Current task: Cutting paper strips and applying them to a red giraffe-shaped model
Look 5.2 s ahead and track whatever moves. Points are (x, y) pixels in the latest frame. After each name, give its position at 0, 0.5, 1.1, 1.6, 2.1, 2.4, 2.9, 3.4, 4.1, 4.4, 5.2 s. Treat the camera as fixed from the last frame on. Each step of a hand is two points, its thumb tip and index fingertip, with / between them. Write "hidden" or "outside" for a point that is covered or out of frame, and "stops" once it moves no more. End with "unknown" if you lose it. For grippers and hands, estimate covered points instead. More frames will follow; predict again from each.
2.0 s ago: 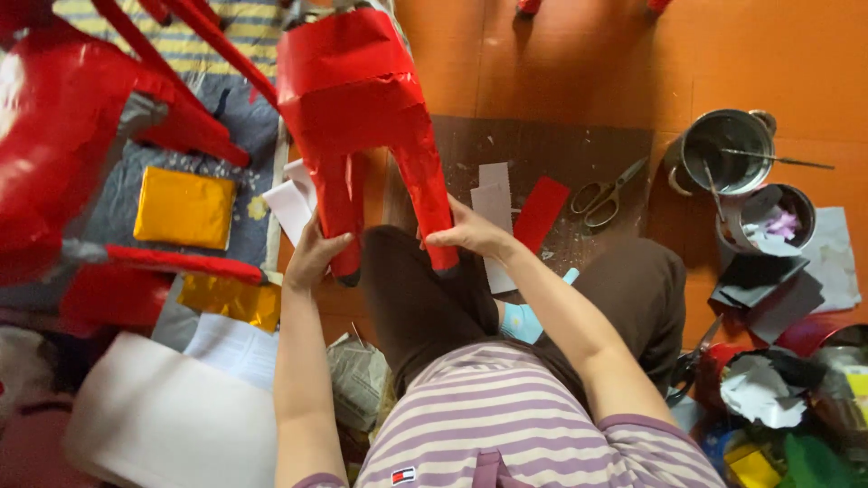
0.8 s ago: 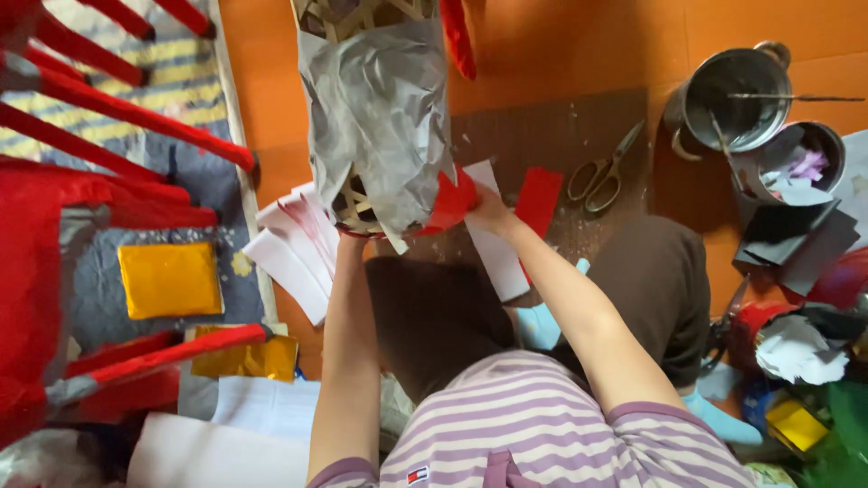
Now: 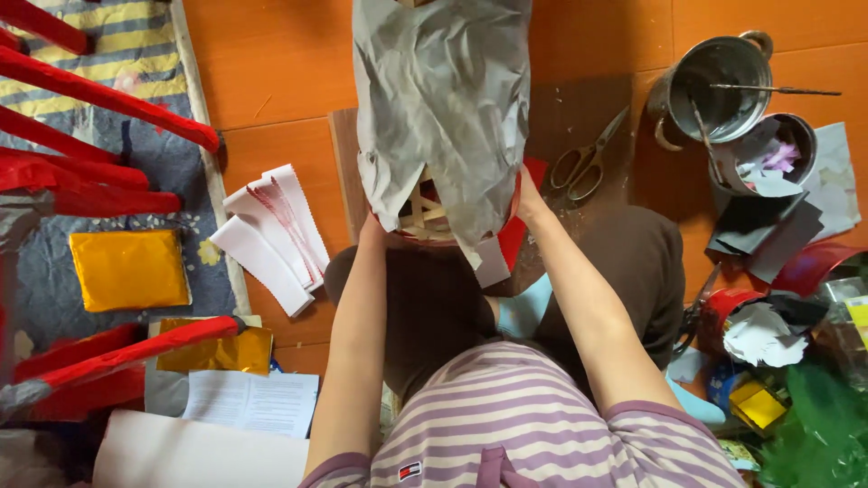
red paper and bamboo animal model: (441, 108) (427, 102) (429, 72) stops
red paper strip with white back: (486, 258) (486, 258) (450, 209) (456, 231) (460, 217) (461, 220) (455, 206) (445, 214) (442, 204) (439, 209) (458, 227)
wooden glue brush: (704, 136) (704, 136) (704, 136) (696, 120) (684, 132) (675, 118) (578, 211) (446, 189) (487, 262) (492, 273) (476, 198)
left hand: (387, 211)/(389, 195) (421, 210)/(428, 202) (454, 221)/(431, 212) (458, 239)/(439, 216) (454, 226)/(440, 208) (444, 225)/(442, 210) (446, 208)/(448, 201) (448, 219)/(445, 211) (440, 222)/(448, 213) (440, 224)/(448, 216) (453, 251)/(459, 243)
right hand: (468, 189)/(475, 154) (485, 200)/(503, 176) (461, 224)/(463, 223) (654, 140)/(662, 135) (670, 163)/(683, 147) (666, 156)/(663, 152) (606, 245)/(600, 239) (488, 215)/(473, 198) (521, 295)/(508, 279) (530, 305)/(516, 285) (505, 239)/(493, 212)

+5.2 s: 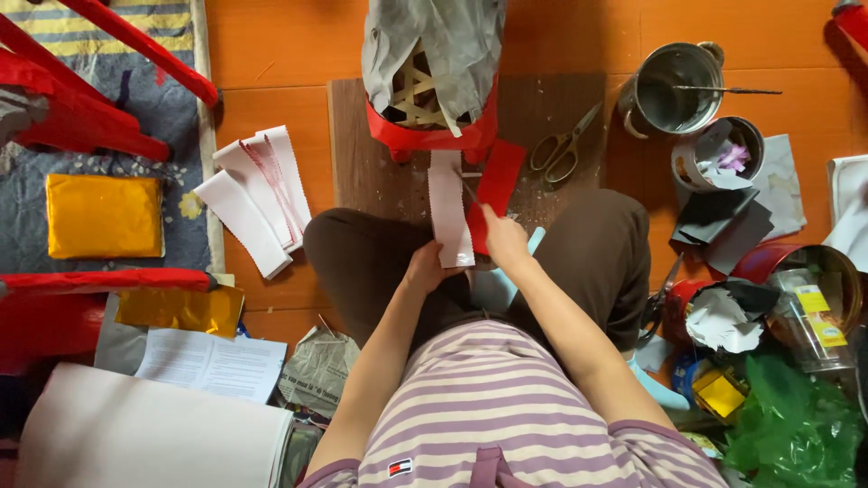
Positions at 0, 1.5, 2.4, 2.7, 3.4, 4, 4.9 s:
red paper strip with white back: (450, 214) (456, 219) (427, 127) (428, 127) (425, 126) (423, 121) (423, 129)
red paper strip with white back: (445, 160) (442, 204) (442, 204) (442, 204) (442, 204) (442, 204) (454, 206)
wooden glue brush: (469, 190) (658, 131) (658, 131) (658, 131) (658, 131) (658, 131) (677, 123)
left hand: (443, 242)/(449, 237) (414, 222)/(404, 209) (332, 84)/(344, 99) (350, 78)/(357, 90) (347, 92)/(341, 71) (350, 95)/(352, 54) (453, 239)/(427, 199)
right hand: (493, 232)/(483, 207) (497, 189)/(490, 188) (507, 89)/(493, 102) (501, 83)/(494, 91) (502, 84)/(513, 42) (482, 102)/(484, 54) (648, 157)/(659, 149)

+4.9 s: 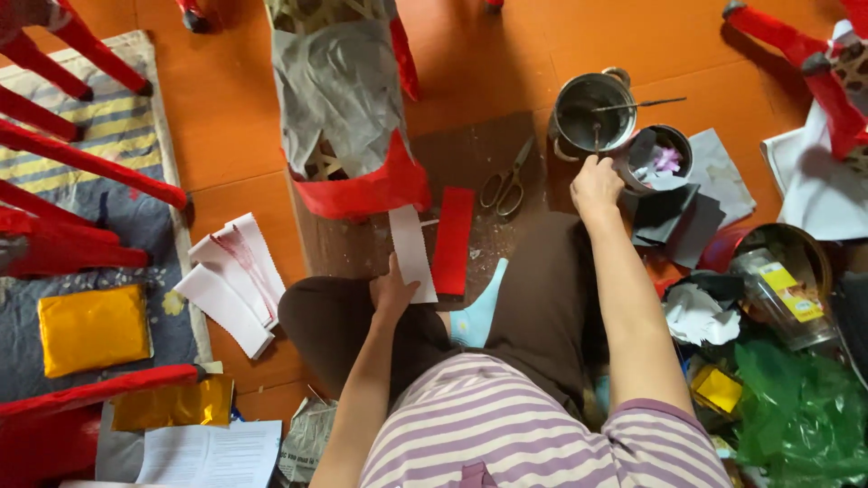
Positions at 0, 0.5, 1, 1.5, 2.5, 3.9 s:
red paper strip with white back: (412, 253) (411, 250) (412, 254) (409, 253) (411, 253) (419, 276)
wooden glue brush: (597, 140) (565, 149) (567, 145) (435, 255) (433, 325) (591, 140)
left hand: (420, 283)/(389, 251) (404, 278)/(395, 264) (414, 268)/(400, 276) (426, 280)/(411, 270) (412, 278)/(410, 279) (410, 286)/(424, 282)
right hand: (584, 173)/(592, 163) (566, 187)/(567, 181) (578, 187)/(569, 188) (470, 271)/(460, 258) (472, 345)/(460, 334) (593, 160)/(597, 148)

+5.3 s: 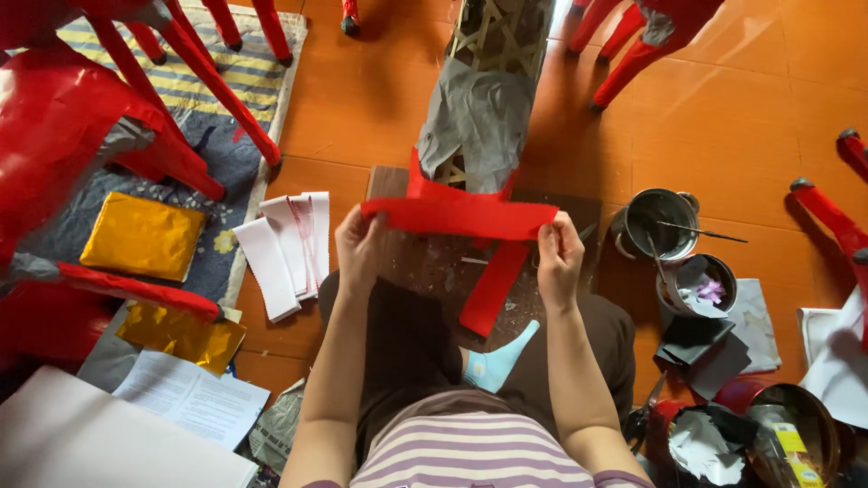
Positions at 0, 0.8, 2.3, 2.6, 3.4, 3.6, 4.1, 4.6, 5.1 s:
red paper strip with white back: (461, 217) (461, 177) (461, 165) stops
stack of red paper strips with white backs: (495, 287) (495, 287) (495, 287) (495, 287) (497, 266) (480, 290) (485, 289) stops
wooden glue brush: (656, 258) (656, 258) (656, 258) (656, 258) (656, 258) (656, 258) (656, 258) (656, 258) (635, 239)
brass-handled scissors: (560, 249) (560, 249) (560, 249) (560, 249) (560, 249) (560, 249) (565, 240) (597, 241) (590, 254)
left hand: (385, 212)/(387, 205) (390, 134)/(401, 163) (409, 149)/(414, 126) (412, 147)/(413, 127) (451, 308)/(456, 284) (465, 313)/(466, 285) (460, 301)/(457, 284) (457, 294)/(455, 285) (452, 293)/(453, 290)
right hand: (542, 221)/(532, 230) (529, 184)/(513, 204) (507, 180)/(518, 144) (505, 181)/(514, 144) (471, 309)/(470, 301) (477, 311)/(477, 292) (546, 256)/(552, 246) (605, 246)/(609, 242) (629, 273)/(637, 262)

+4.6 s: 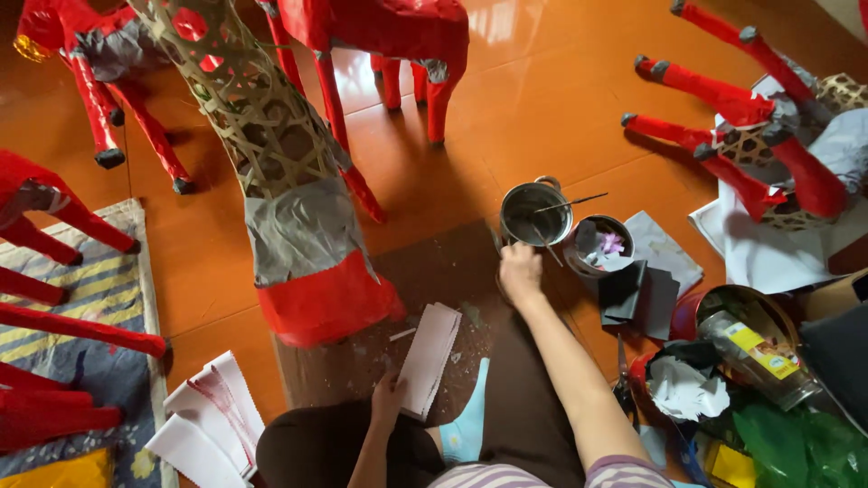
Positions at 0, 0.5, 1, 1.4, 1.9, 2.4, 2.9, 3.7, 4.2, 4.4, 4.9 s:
red paper strip with white back: hidden hidden hidden (395, 373) (398, 354) (391, 357) (390, 355) (379, 357) (380, 352) (378, 354) (388, 363)
wooden glue brush: (547, 244) (525, 247) (521, 252) (515, 250) (451, 347) (391, 345) (419, 380) (406, 359) (402, 356) (405, 356) (508, 281)
left hand: (407, 380)/(403, 371) (403, 380)/(404, 376) (407, 382)/(401, 380) (395, 408)/(387, 389) (406, 372)/(399, 362) (403, 379)/(397, 369) (410, 384)/(408, 381) (387, 383)/(387, 387) (387, 381)/(386, 382) (387, 379)/(387, 380) (417, 398)/(402, 380)
right hand: (509, 262)/(510, 256) (538, 278)/(540, 264) (534, 279)/(529, 273) (536, 275)/(527, 267) (485, 373)/(478, 367) (428, 360)/(409, 355) (455, 404)/(438, 393) (439, 383)/(423, 369) (419, 372)/(402, 355) (416, 368)/(404, 351) (524, 325)/(521, 311)

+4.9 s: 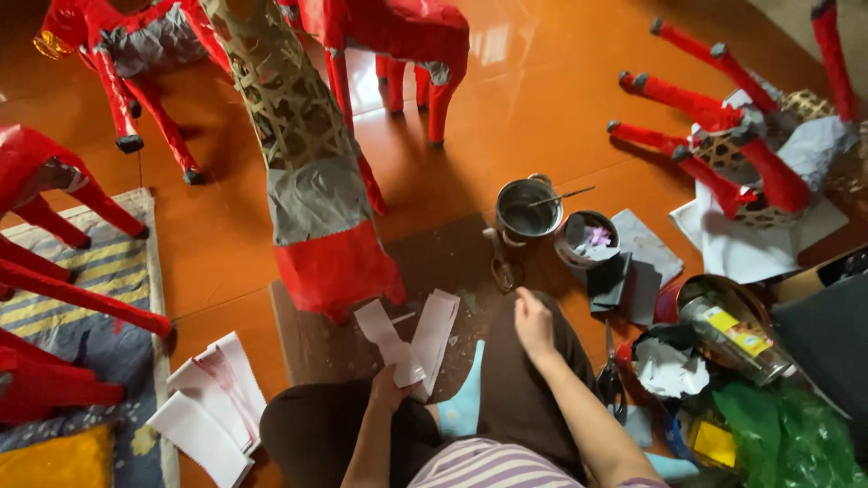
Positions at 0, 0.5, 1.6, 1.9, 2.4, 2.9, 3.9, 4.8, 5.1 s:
red paper strip with white back: (388, 342) (386, 342) (380, 338) (383, 341) (376, 321) (371, 327) (309, 228) (330, 218) (329, 222)
wooden glue brush: (503, 262) (523, 229) stops
left hand: (415, 374)/(401, 360) (392, 361)/(396, 356) (392, 357)/(396, 348) (392, 369)/(374, 350) (374, 343)/(372, 341) (321, 350)/(320, 350) (217, 235)/(235, 252) (255, 222)/(271, 244) (265, 223)/(272, 243)
right hand: (518, 300)/(515, 288) (504, 261)/(505, 247) (416, 367)/(413, 367) (408, 355)/(410, 356) (394, 342)/(387, 321) (418, 314)/(415, 308) (379, 201)/(384, 234) (380, 203)/(382, 229) (374, 212)/(376, 231)

